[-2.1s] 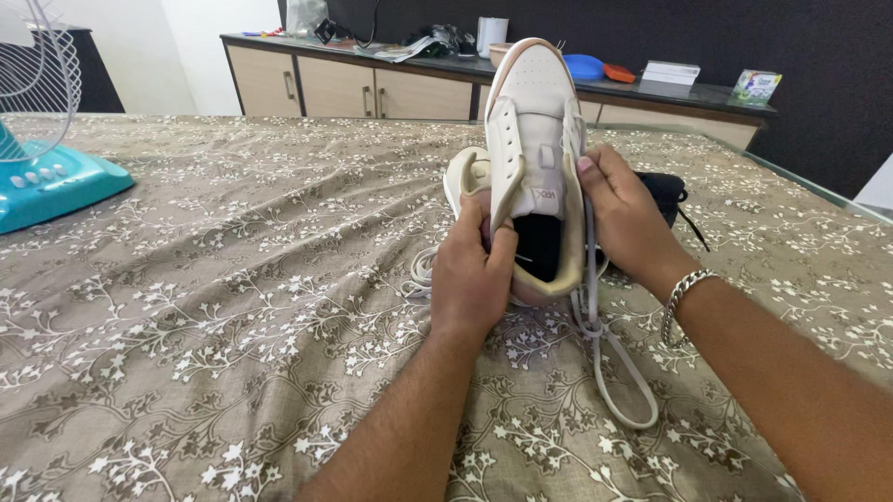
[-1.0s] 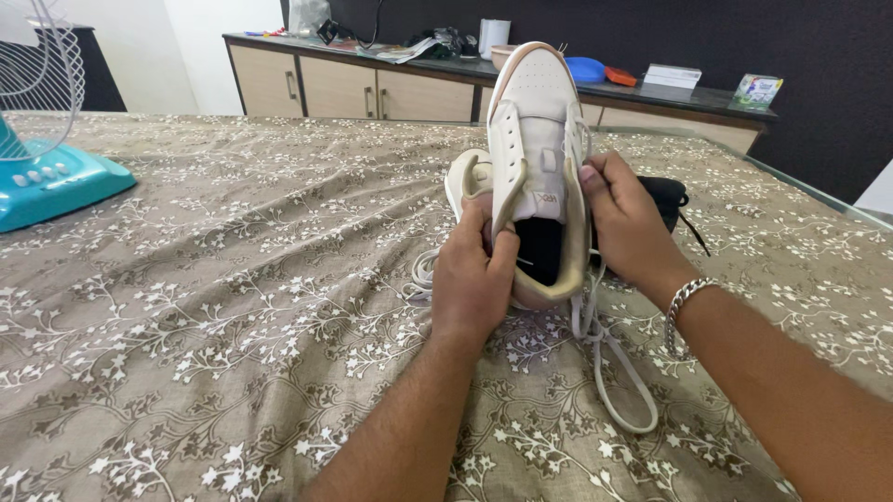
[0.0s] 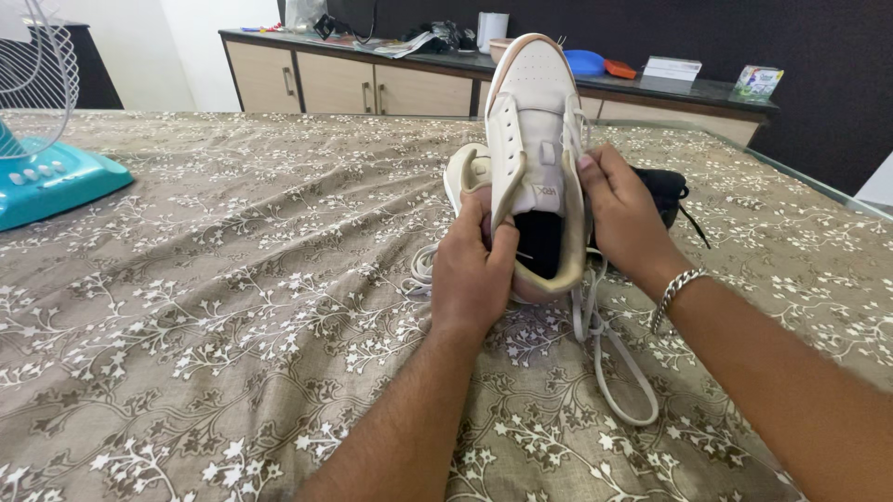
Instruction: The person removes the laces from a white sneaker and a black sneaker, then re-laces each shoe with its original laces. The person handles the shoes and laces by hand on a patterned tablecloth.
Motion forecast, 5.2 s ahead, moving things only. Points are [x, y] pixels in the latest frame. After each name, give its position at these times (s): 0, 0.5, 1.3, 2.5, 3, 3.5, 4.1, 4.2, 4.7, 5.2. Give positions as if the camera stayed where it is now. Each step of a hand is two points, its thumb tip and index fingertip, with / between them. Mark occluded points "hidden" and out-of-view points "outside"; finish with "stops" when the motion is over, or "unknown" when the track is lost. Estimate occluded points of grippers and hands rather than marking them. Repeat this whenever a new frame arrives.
white sneaker with tan heel: [537, 170] [537, 171] [536, 176] [544, 168] [553, 168] [552, 169] [547, 173] [546, 174] [540, 155] [542, 150]
left hand: [507, 225]/[498, 200] [517, 228]/[502, 202] [572, 118]/[534, 127] [493, 86]/[518, 106] [549, 126]/[522, 124] [532, 90]/[517, 122] [434, 113]/[439, 153] [462, 124]/[468, 157] [723, 151]/[705, 184] [638, 199]/[588, 138]
right hand: [584, 158]/[573, 177] [615, 183]/[592, 205] [541, 179]/[544, 169] [588, 118]/[595, 160] [598, 119]/[602, 167] [596, 120]/[606, 169] [586, 123]/[597, 179] [577, 126]/[588, 173] [715, 110]/[601, 185] [755, 140]/[729, 185]

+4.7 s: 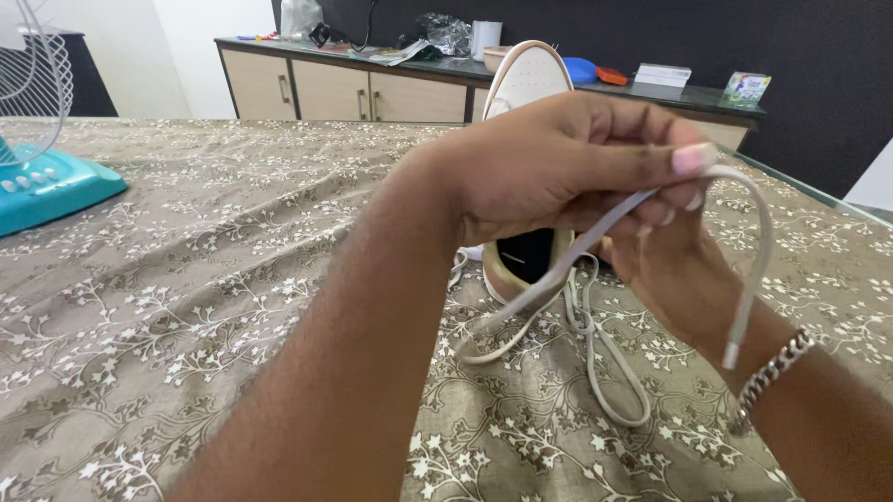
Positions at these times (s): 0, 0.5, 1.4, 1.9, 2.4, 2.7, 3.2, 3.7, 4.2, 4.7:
white sneaker with tan heel: [527, 167] [530, 162] [524, 160] [608, 99] [631, 101] [578, 132] [474, 135] [470, 201] stops
white sneaker with tan heel: [472, 251] [472, 251] [472, 251] [472, 251] [480, 192] [478, 196] [396, 146] [398, 175] [417, 175] [415, 192]
black sneaker: [605, 249] [605, 249] [605, 249] [605, 249] [605, 249] [605, 249] [605, 249] [605, 249] [537, 211] [544, 208]
left hand: [695, 164]/[681, 194] [623, 209]/[574, 151] [520, 272]/[539, 248] [603, 222]/[606, 172] [513, 243]/[487, 190] [483, 227]/[468, 191] [420, 190]/[382, 146] [406, 219]/[379, 142] [418, 212]/[403, 137] [420, 227]/[404, 162]
right hand: [691, 124]/[588, 195] [735, 151]/[712, 195] [581, 274]/[642, 178] [572, 230]/[608, 176] [599, 221]/[638, 165] [564, 245]/[594, 187] [475, 223]/[497, 159] [465, 238]/[496, 171] [526, 238]/[558, 172] [542, 235]/[557, 173]

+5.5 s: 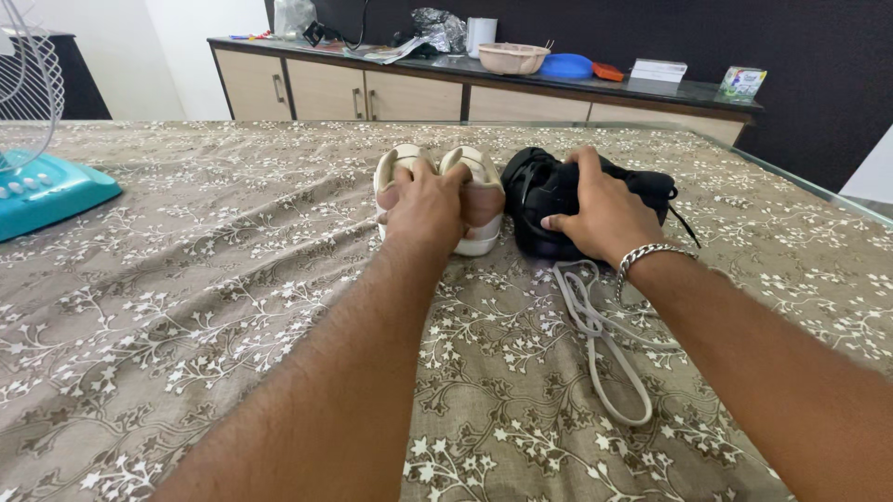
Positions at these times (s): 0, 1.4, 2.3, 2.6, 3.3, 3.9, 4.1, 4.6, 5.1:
white sneaker with tan heel: [400, 188] [408, 192] [410, 210] stops
off-white flat shoelace: [592, 326] [596, 330] [563, 307] [507, 315] [439, 266] [370, 308] [246, 307] [260, 303] [256, 301]
left hand: [466, 233]/[471, 179] [481, 245]/[455, 218] [440, 114]/[441, 104] [151, 11]/outside [474, 224]/[472, 246] [324, 150]/[268, 124] [517, 197]/[493, 171] [455, 178]/[430, 192] [559, 200]/[554, 223]
right hand: [544, 226]/[575, 167] [572, 307]/[591, 300] [552, 300]/[552, 295] [543, 348]/[536, 342] [509, 210]/[491, 213] [599, 199]/[551, 195] [555, 202]/[531, 209] [578, 230]/[572, 269] [596, 196]/[585, 218]

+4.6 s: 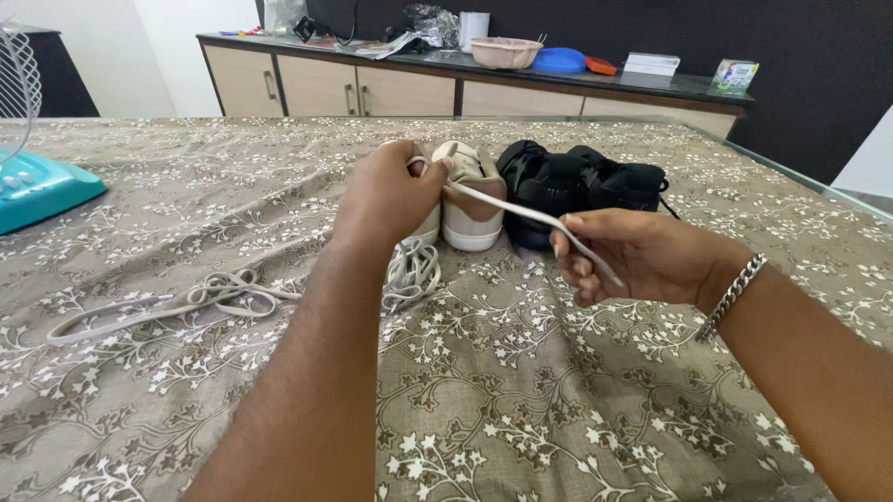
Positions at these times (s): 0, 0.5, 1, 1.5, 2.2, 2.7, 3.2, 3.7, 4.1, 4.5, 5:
off-white flat shoelace: [244, 293] [243, 291] [252, 296] [251, 296] [318, 293] [314, 294] [326, 294] [565, 242] [580, 228] [550, 262] [574, 228]
left hand: [446, 167]/[422, 182] [551, 188]/[547, 211] [567, 286]/[558, 271] [531, 236]/[524, 235] [559, 283]/[552, 273] [533, 236]/[513, 242] [451, 268]/[423, 258] [543, 233]/[527, 237] [597, 288]/[581, 279] [543, 215]/[531, 225] [574, 280]/[563, 271]
right hand: [571, 218]/[565, 257] [588, 183]/[577, 205] [624, 190]/[605, 186] [554, 238]/[547, 263] [581, 212]/[562, 199] [550, 240]/[556, 273] [559, 234]/[577, 265] [594, 208]/[604, 230] [606, 198]/[573, 195] [572, 243]/[560, 261] [589, 212]/[559, 207]

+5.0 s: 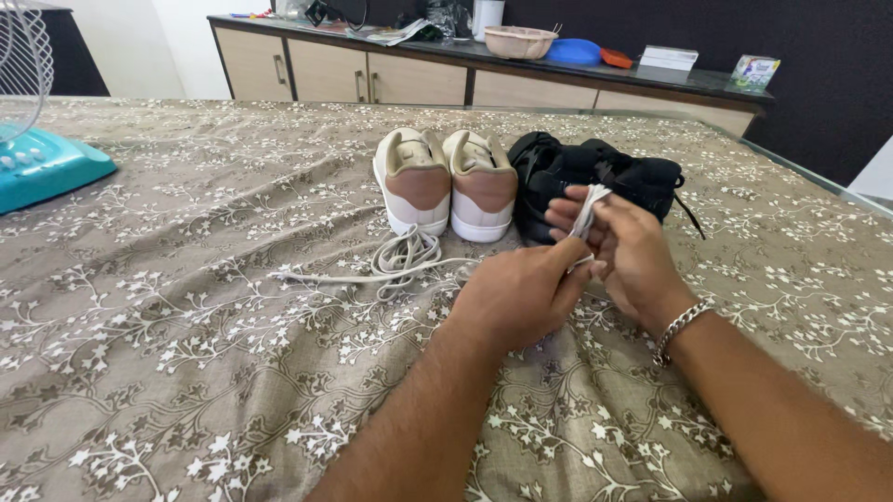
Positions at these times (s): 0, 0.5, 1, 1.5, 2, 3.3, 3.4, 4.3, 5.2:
off-white flat shoelace: [589, 218] [608, 219] [575, 220] [595, 221] [576, 245] [583, 228] [582, 226] [586, 234] [546, 234]
left hand: [587, 270]/[576, 261] [559, 226]/[541, 228] [600, 283]/[578, 263] [571, 256]/[553, 260] [571, 233]/[555, 230] [558, 238]/[559, 234] [560, 239]/[563, 233] [579, 245]/[566, 257] [558, 234]/[546, 255]
right hand: [605, 202]/[573, 195] [642, 195]/[638, 204] [584, 218]/[557, 204] [637, 202]/[612, 202] [584, 224]/[558, 246] [617, 195]/[617, 216] [617, 194]/[619, 214] [615, 201]/[623, 229] [575, 205]/[545, 229]

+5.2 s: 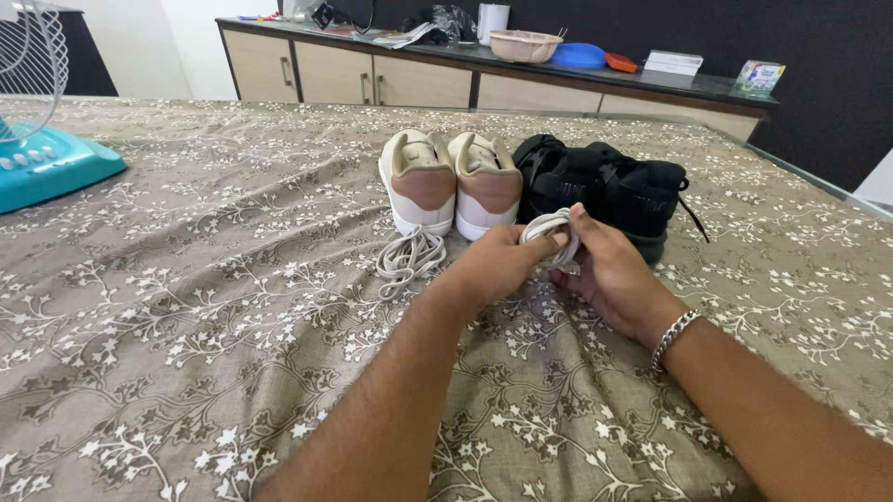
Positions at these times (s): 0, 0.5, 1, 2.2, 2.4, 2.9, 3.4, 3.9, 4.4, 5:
off-white flat shoelace: [551, 238] [507, 258] [533, 262] hidden hidden hidden [465, 247] [465, 247] [465, 247] hidden
black sneaker: [557, 179] [557, 179] [557, 179] [562, 173] [577, 169] [557, 86] [548, 110] [558, 124] [559, 135] [568, 132]
black sneaker: [636, 195] [636, 195] [636, 195] [642, 191] [645, 189] [599, 180] [592, 192] [599, 197] [599, 197] hidden
left hand: [563, 238]/[551, 259] [505, 248]/[472, 246] [530, 280]/[546, 257] [576, 199]/[579, 150] [584, 193]/[581, 130] [556, 186]/[572, 139] [560, 244]/[578, 218] [555, 265]/[572, 246] [575, 280]/[576, 244] [574, 152]/[551, 149]
right hand: [580, 209]/[549, 233] [525, 251]/[528, 258] [565, 236]/[577, 228] [627, 222]/[689, 168] [626, 217]/[693, 164] [583, 204]/[623, 148] [589, 216]/[601, 146] [593, 233]/[600, 201] [616, 234]/[609, 204] [659, 123]/[623, 178]

